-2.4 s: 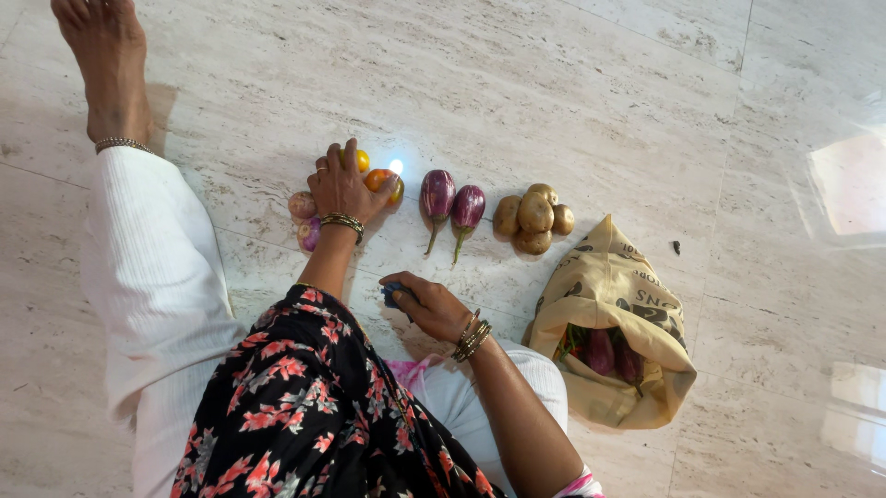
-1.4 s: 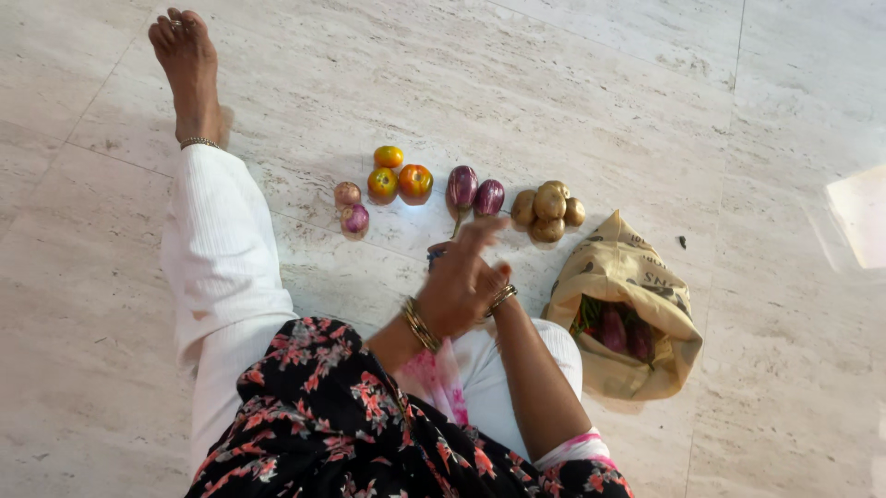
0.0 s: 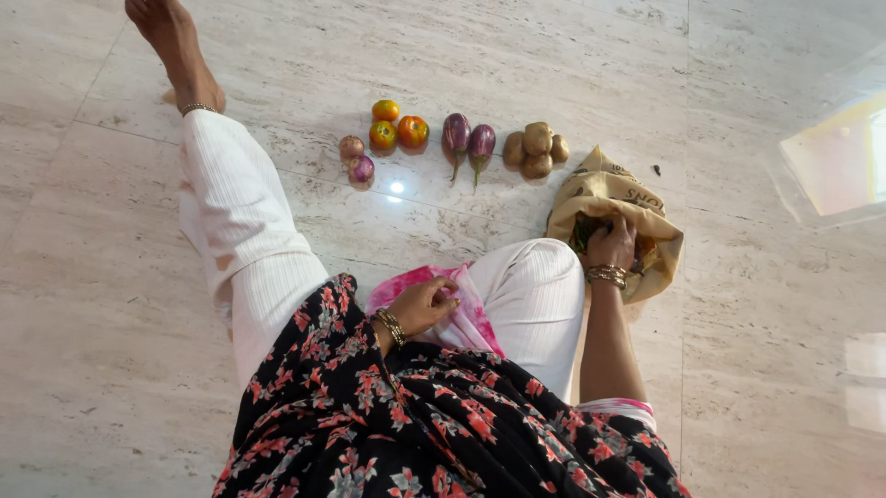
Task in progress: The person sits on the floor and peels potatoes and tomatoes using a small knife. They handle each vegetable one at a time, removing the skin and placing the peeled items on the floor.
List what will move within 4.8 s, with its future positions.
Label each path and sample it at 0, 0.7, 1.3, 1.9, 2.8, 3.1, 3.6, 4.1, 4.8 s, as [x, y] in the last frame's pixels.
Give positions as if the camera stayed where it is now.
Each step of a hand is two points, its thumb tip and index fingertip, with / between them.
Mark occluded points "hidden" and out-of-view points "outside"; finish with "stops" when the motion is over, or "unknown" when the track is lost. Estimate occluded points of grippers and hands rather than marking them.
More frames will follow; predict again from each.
small blue cloth: hidden hidden [584, 248] hidden hidden hidden [483, 256] [464, 253] [435, 253]
red-orange tomato: hidden hidden hidden hidden hidden hidden [460, 265] [459, 286] [445, 271]
left hand: [456, 305]/[454, 291] [452, 303]/[450, 290] [452, 301]/[449, 290] [450, 299]/[446, 287] [486, 313]/[489, 303] [476, 296]/[480, 291] [430, 256]/[453, 263] [464, 281]/[460, 266] [444, 256]/[444, 247]
right hand: [604, 230]/[615, 214] [587, 257]/[614, 233] [565, 249]/[597, 233] [627, 233]/[636, 225] [626, 230]/[643, 215] [627, 243]/[652, 239] [460, 267]/[465, 246] [476, 235]/[465, 233] [451, 248]/[432, 242]

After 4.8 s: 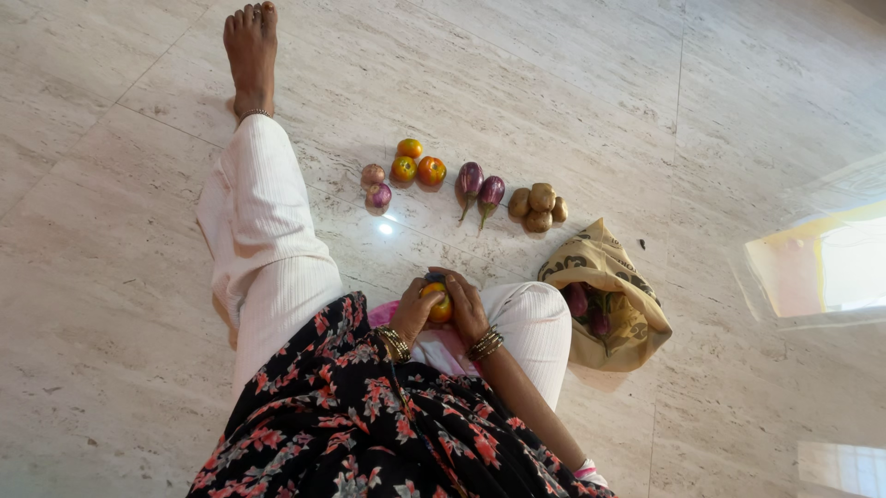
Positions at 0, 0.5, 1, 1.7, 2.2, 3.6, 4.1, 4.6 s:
red-orange tomato: [438, 302] [424, 288] [426, 278] [429, 281] [419, 281] [436, 289] [434, 286] [440, 279]
left hand: [440, 287]/[439, 280] [429, 276]/[425, 271] [435, 274]/[419, 269] [426, 264]/[422, 270] [420, 263]/[414, 266] [445, 286]/[437, 274] [446, 275]/[439, 270] [451, 284]/[441, 267]
right hand: [451, 277]/[433, 269] [438, 282]/[429, 261] [446, 276]/[437, 257] [446, 278]/[440, 260] [440, 286]/[437, 263] [455, 280]/[442, 269] [456, 280]/[445, 269] [463, 277]/[451, 265]

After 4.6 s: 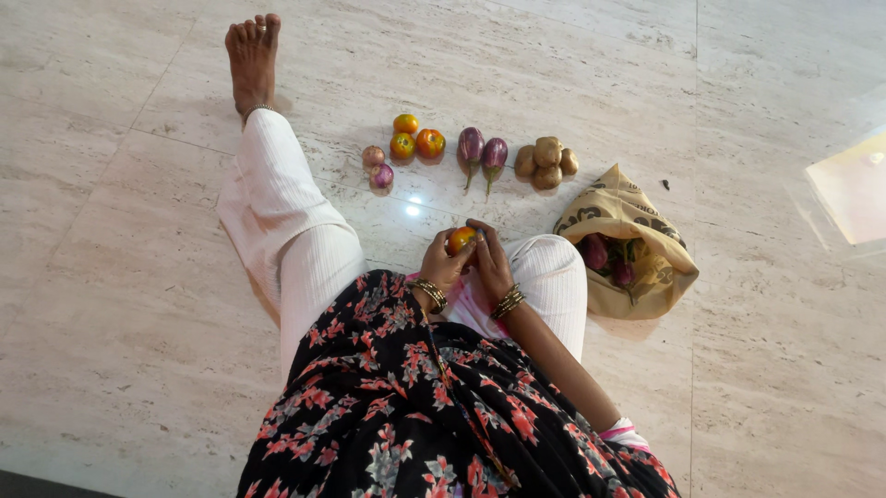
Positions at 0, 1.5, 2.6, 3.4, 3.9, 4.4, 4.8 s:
red-orange tomato: [461, 243] [465, 261] [439, 253] [456, 265] [455, 268] [448, 254] [445, 253]
left hand: [473, 246]/[460, 232] [485, 277]/[460, 246] [437, 231]/[443, 247] [456, 245]/[456, 252] [454, 247]/[452, 255] [450, 242]/[440, 244] [453, 245]/[435, 243]
right hand: [481, 236]/[468, 227] [474, 242]/[460, 237] [460, 257]/[453, 233] [470, 245]/[461, 231] stops

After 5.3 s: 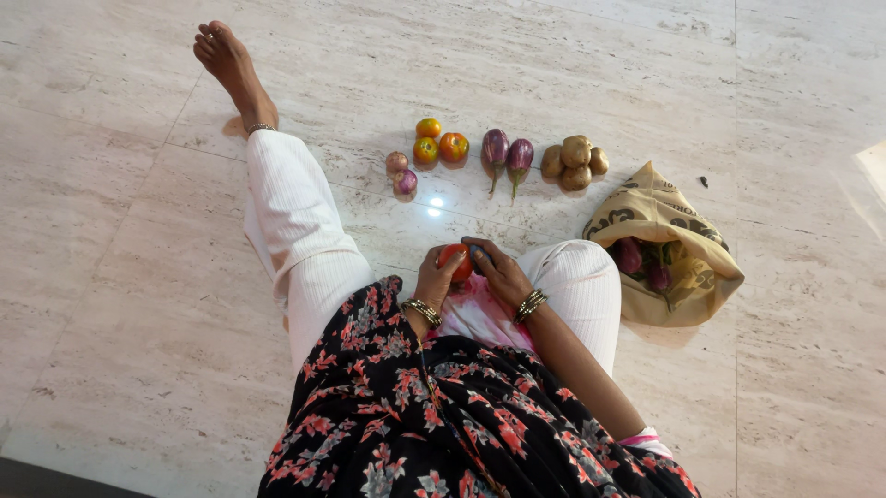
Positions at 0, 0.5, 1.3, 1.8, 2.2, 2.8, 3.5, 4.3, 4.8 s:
small blue cloth: [478, 256] [470, 251] [467, 248] [473, 237] [468, 237] [469, 237] [472, 241] [464, 233] [455, 201]
red-orange tomato: [455, 261] [458, 267] [450, 257] [454, 253] [457, 253] [449, 255] [446, 248] [446, 259] [446, 246]
left hand: [460, 251]/[455, 249] [458, 255]/[456, 254] [449, 248]/[442, 236] [466, 255]/[448, 240] [444, 232]/[465, 256] [450, 245]/[447, 245] [450, 246]/[438, 241] [431, 237]/[450, 246] [437, 219]/[447, 217]
right hand: [475, 253]/[465, 241] [472, 251]/[461, 241] [470, 243]/[457, 241] [476, 242]/[468, 238] [474, 241]/[461, 234] [464, 247]/[456, 232] [468, 248]/[462, 234] [459, 246]/[452, 228] [453, 223]/[444, 211]

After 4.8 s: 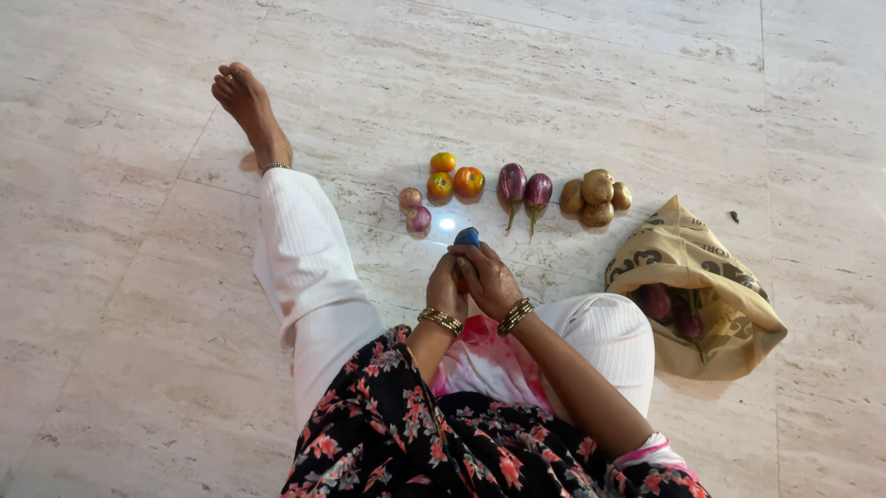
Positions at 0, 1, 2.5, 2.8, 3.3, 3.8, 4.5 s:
small blue cloth: [467, 239] hidden [476, 239] [465, 248] [458, 256] [465, 242] [458, 233]
red-orange tomato: [458, 278] [461, 262] [463, 245] [446, 253] [439, 253] [425, 207] [429, 154]
left hand: [449, 250]/[459, 248] [478, 260]/[462, 241] [466, 252]/[448, 232] [430, 243]/[444, 243] [452, 240]/[436, 238] [449, 209]/[417, 187] [441, 166]/[425, 135]
right hand: [464, 263]/[456, 248] [473, 251]/[457, 257] [486, 230]/[476, 229] [459, 239]/[456, 235] [466, 233]/[452, 234] [476, 227]/[466, 227] [468, 220]/[456, 219]

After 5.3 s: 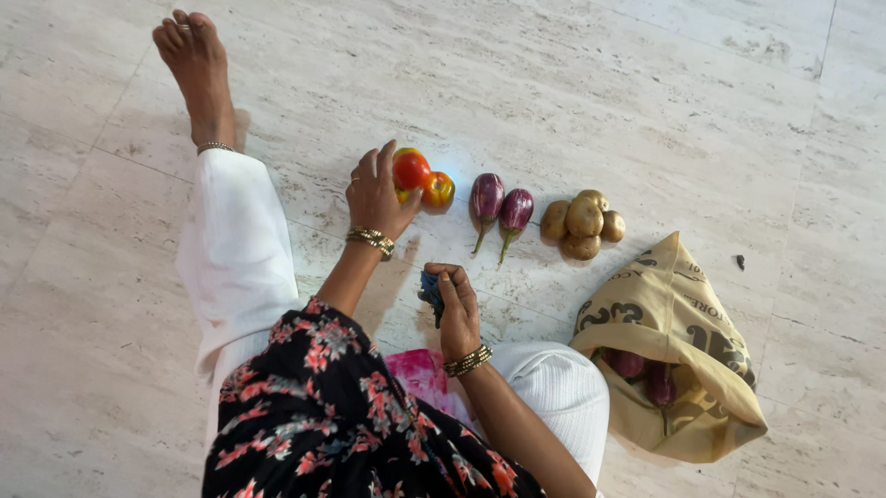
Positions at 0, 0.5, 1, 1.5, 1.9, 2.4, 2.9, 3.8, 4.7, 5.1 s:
small blue cloth: [432, 292] [446, 299] [458, 318] [571, 369] [662, 402] hidden hidden [644, 424] [467, 370] [421, 360]
red-orange tomato: [410, 170] [413, 196] stops
yellow-orange tomato: hidden hidden hidden hidden hidden hidden hidden [661, 396] [432, 403] [426, 369]
left hand: [419, 192]/[392, 141] [382, 424]/[377, 390] [428, 431]/[427, 407] [426, 420]/[426, 395] [432, 434]/[433, 404] [435, 436]/[434, 408] [434, 433]/[432, 409] [447, 424]/[447, 406] [433, 395]/[445, 385] [426, 365]/[425, 346]
right hand: [445, 273]/[430, 271] [458, 281]/[445, 280] [473, 298]/[460, 297] [570, 354]/[593, 334] [656, 395]/[677, 388] [679, 370]/[694, 367] [683, 377]/[698, 374] [645, 394]/[666, 381] [474, 343]/[464, 332] [436, 373]/[423, 351]

